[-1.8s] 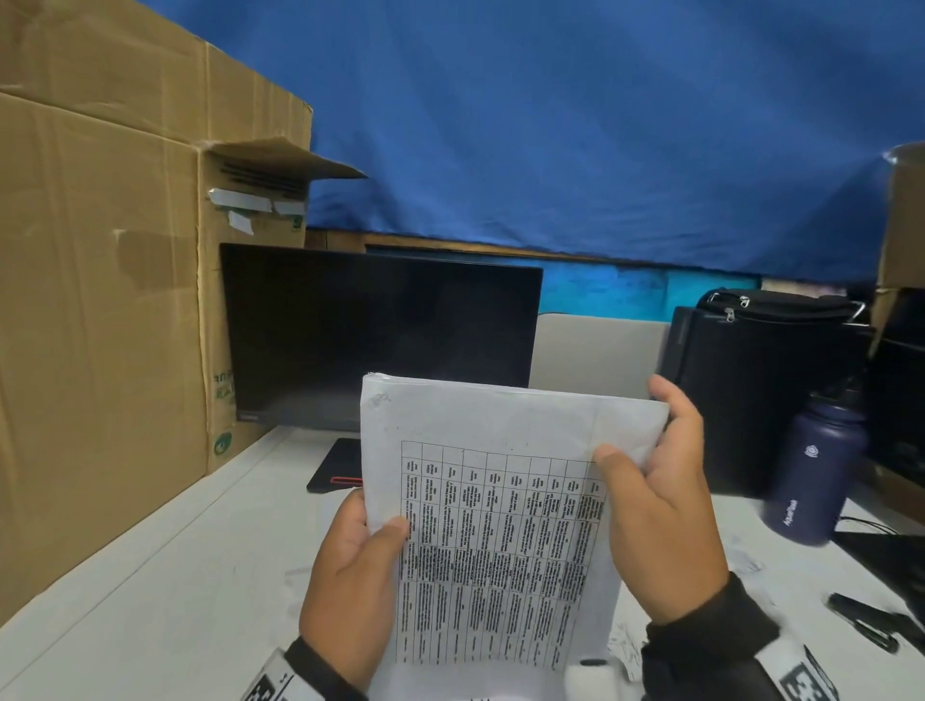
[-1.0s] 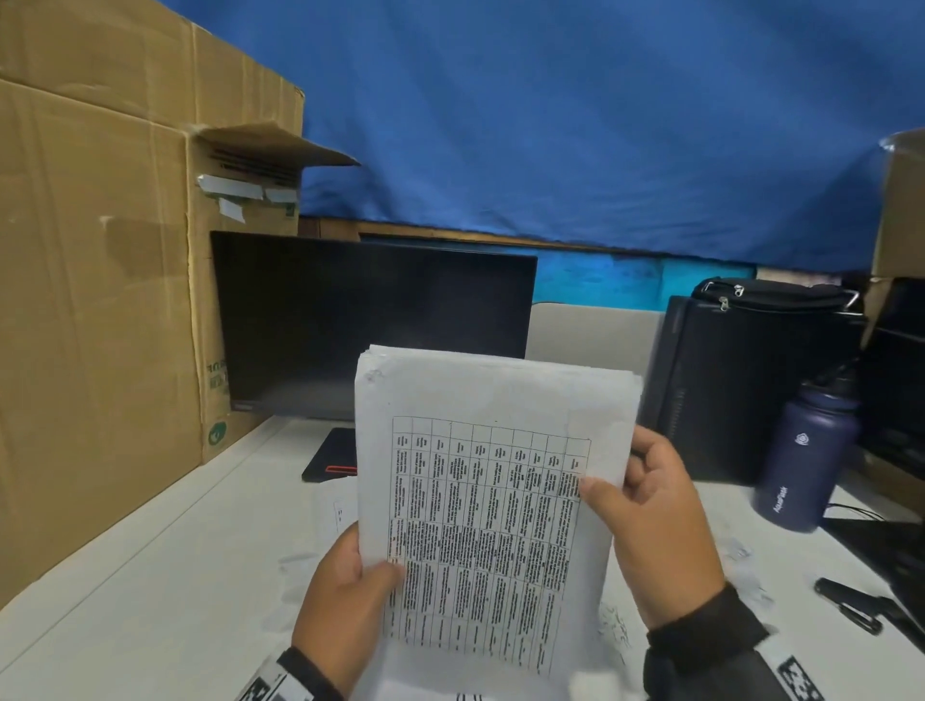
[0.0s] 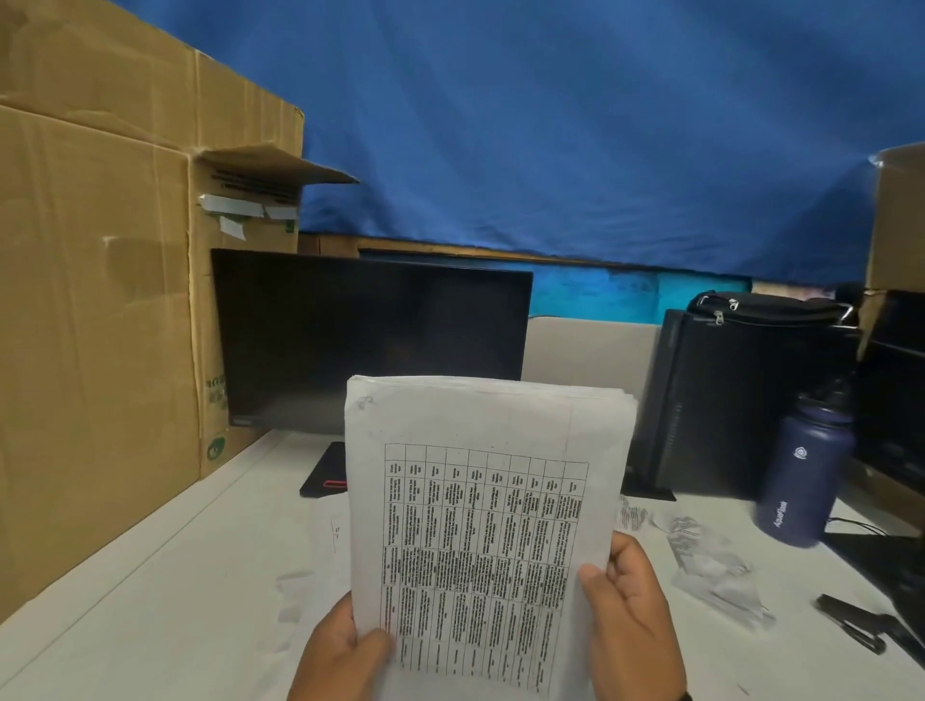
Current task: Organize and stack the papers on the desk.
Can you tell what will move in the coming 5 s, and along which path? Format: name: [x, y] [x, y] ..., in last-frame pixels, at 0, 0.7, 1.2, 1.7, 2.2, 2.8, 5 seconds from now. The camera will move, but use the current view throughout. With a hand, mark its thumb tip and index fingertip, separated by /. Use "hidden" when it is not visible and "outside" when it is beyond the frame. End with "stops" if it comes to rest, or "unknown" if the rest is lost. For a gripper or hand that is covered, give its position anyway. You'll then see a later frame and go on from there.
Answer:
stack of printed papers: [481, 542] [547, 532] [686, 567] [700, 568] [710, 572] [705, 574] [570, 529]
printed sheets marked H.R.: [330, 549] [330, 549] [413, 610] [385, 570] [424, 608] [439, 628] [509, 512]
left hand: [392, 642]/[413, 601] [448, 610]/[461, 593] [361, 636]/[321, 569] [334, 546]/[323, 530] [361, 613]/[338, 594] [366, 622]/[351, 607] [431, 553]/[426, 517]
right hand: [582, 572]/[567, 545] [609, 565]/[616, 537] [731, 620]/[748, 594] [752, 627]/[765, 596] [751, 632]/[773, 601] [750, 639]/[773, 615] [701, 513]/[607, 524]

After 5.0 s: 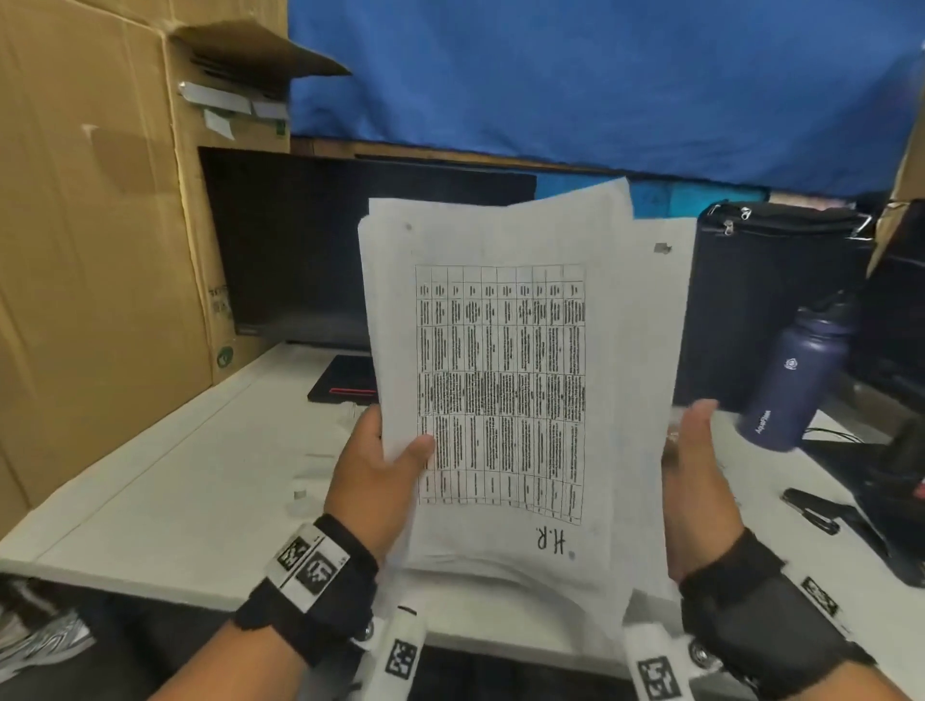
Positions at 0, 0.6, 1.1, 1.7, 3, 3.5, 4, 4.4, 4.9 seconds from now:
stack of printed papers: [556, 412] [534, 424] [533, 428] [520, 430] [494, 410] [443, 344] [545, 404] [568, 438] [561, 440]
left hand: [427, 434]/[423, 403] [427, 434]/[390, 346] [421, 403]/[374, 323] [430, 427]/[431, 395] [421, 419]/[425, 401] [368, 373]/[362, 355] [438, 410]/[444, 382] [469, 473]/[469, 441] [461, 486]/[472, 453]
right hand: [680, 395]/[592, 408] [643, 439]/[662, 345] [645, 353]/[735, 260] [612, 325]/[632, 258] [565, 296]/[568, 309] [613, 492]/[608, 482] [643, 414]/[638, 383] [683, 429]/[688, 398] [658, 452]/[644, 446]

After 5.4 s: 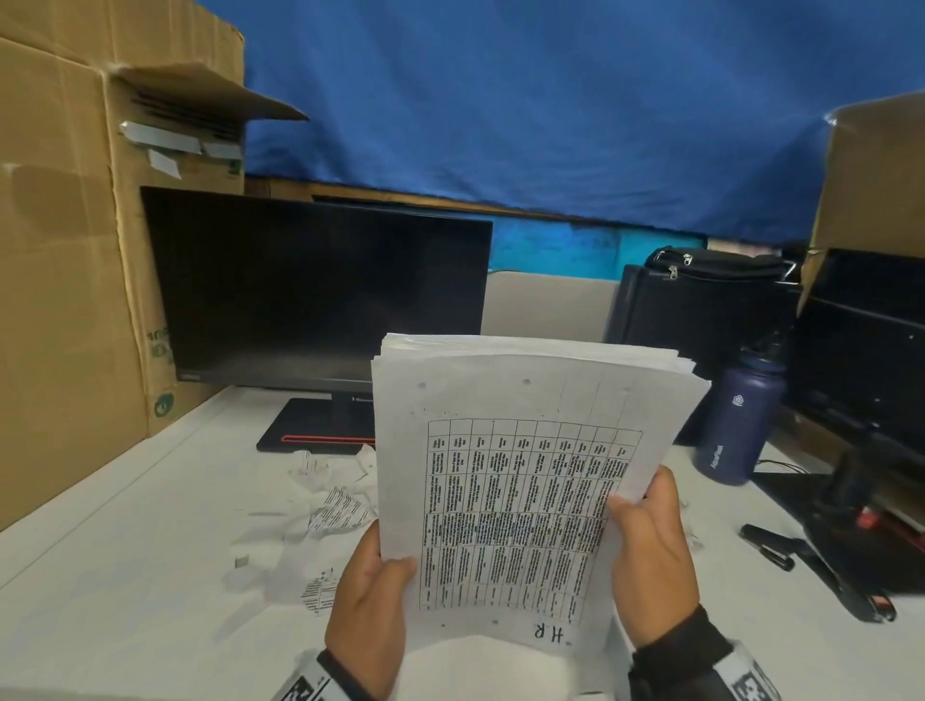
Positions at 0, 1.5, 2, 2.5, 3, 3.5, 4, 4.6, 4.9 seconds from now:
stack of printed papers: [520, 499] [525, 499] [521, 498] [526, 496] [561, 433] [552, 484] [685, 458] [577, 500] [545, 514]
left hand: [407, 563]/[434, 520] [413, 492]/[429, 467] [416, 521]/[438, 477] [425, 553]/[445, 508] [415, 467]/[433, 469] [549, 367]/[539, 383] outside/[338, 697] [465, 494]/[465, 456] [448, 523]/[458, 500]
right hand: [613, 504]/[603, 480] [659, 392]/[661, 359] [656, 393]/[649, 360] [649, 389]/[665, 323] [708, 391]/[819, 314] [619, 435]/[608, 404] [785, 498]/[776, 512] [653, 536]/[643, 518] [632, 550]/[622, 529]

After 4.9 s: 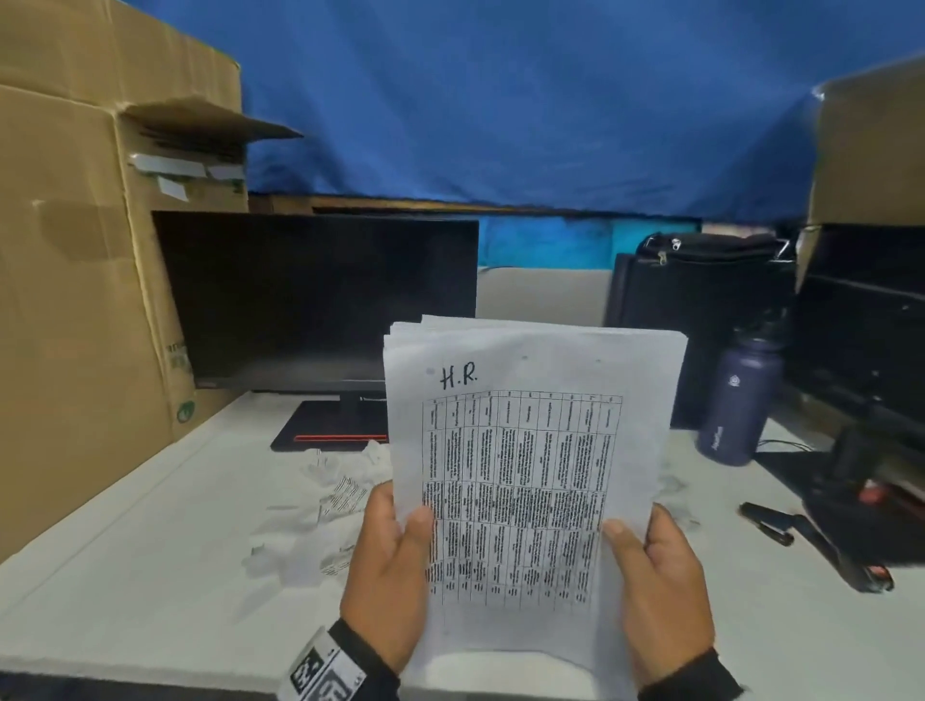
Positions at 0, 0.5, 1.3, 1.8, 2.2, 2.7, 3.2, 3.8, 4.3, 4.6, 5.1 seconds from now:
stack of printed papers: [523, 491] [530, 492] [525, 476] [518, 472] [514, 481] [493, 510] [521, 488] [518, 498] [522, 494] [506, 521] [521, 572]
left hand: [432, 502]/[437, 479] [419, 447]/[434, 408] [422, 390]/[431, 372] [412, 367]/[416, 346] [409, 354]/[421, 332] [440, 349]/[463, 350] [419, 400]/[407, 324] [407, 505]/[419, 471] [390, 469]/[421, 464] [409, 473]/[435, 479] [454, 507]/[470, 507]
right hand: [611, 523]/[598, 503] [645, 428]/[644, 394] [636, 377]/[611, 350] [635, 373]/[607, 352] [626, 374]/[604, 350] [508, 368]/[501, 352] [631, 403]/[639, 373] [621, 465]/[597, 425] [617, 465]/[595, 434] [596, 463]/[666, 390] [581, 477]/[569, 489]

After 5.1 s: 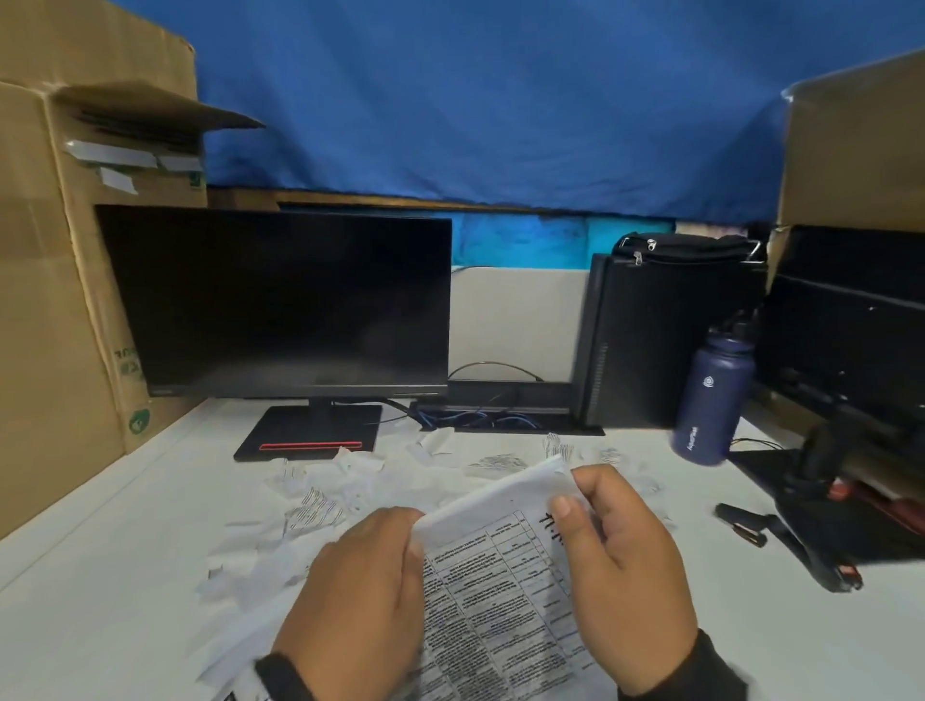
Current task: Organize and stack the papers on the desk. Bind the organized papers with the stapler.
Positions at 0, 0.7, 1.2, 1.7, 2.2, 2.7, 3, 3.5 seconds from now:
stack of printed papers: [494, 600] [468, 624] [438, 639] [432, 666] outside outside outside outside
black stapler: [792, 543] hidden hidden [759, 498] [614, 544] [613, 551] [595, 547] [589, 529]
left hand: [423, 529]/[441, 528] [431, 533]/[430, 560] [411, 532]/[419, 557] [421, 550]/[411, 582] [447, 605]/[440, 636] [444, 578]/[431, 615] [459, 603]/[449, 635] [465, 646]/[456, 674]
right hand: [557, 495]/[545, 508] [654, 474]/[668, 479] unknown

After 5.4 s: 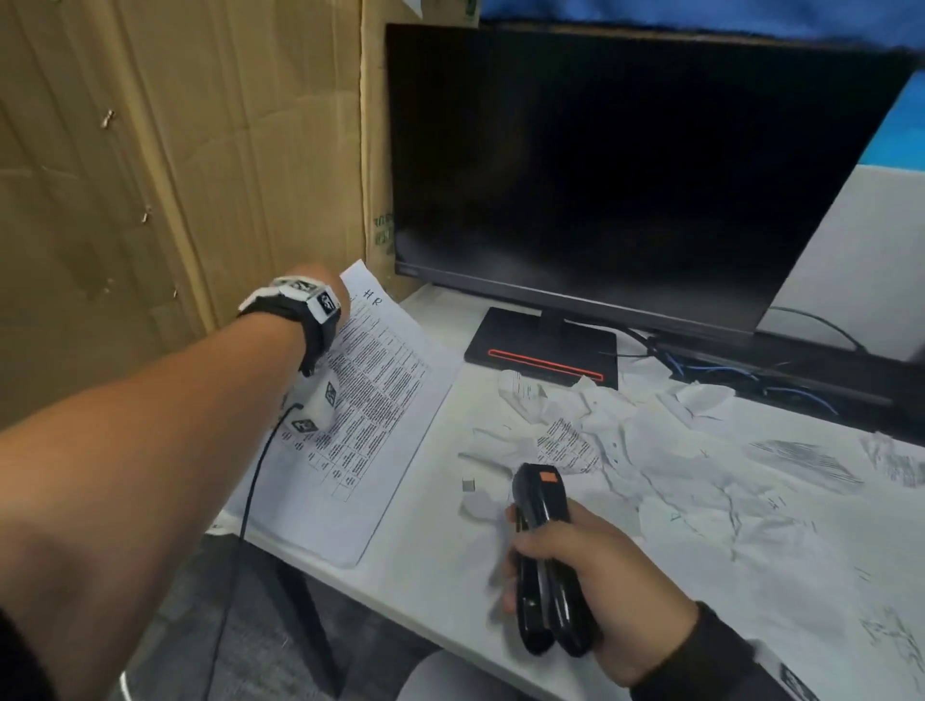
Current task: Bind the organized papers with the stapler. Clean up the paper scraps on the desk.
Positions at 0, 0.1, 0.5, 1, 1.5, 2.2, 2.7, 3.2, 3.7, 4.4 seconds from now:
stack of printed papers: hidden [360, 416] [335, 419] [338, 412] [383, 420] stops
black stapler: [546, 561] [535, 554] [524, 514] [538, 520] [427, 392] [351, 413] [351, 413] [351, 413] [351, 413] hidden
crumpled white paper scrap: outside outside outside outside outside outside [873, 509] [908, 473] outside [906, 624]
printed paper scrap: [491, 503] [491, 503] [491, 503] [491, 503] [491, 503] [547, 500] [551, 448] [548, 407] [545, 428] [533, 378]
right hand: [521, 552]/[501, 529] [527, 555]/[490, 525] [503, 508]/[512, 499] [536, 501]/[521, 507] [770, 561]/[670, 517] outside outside outside outside outside

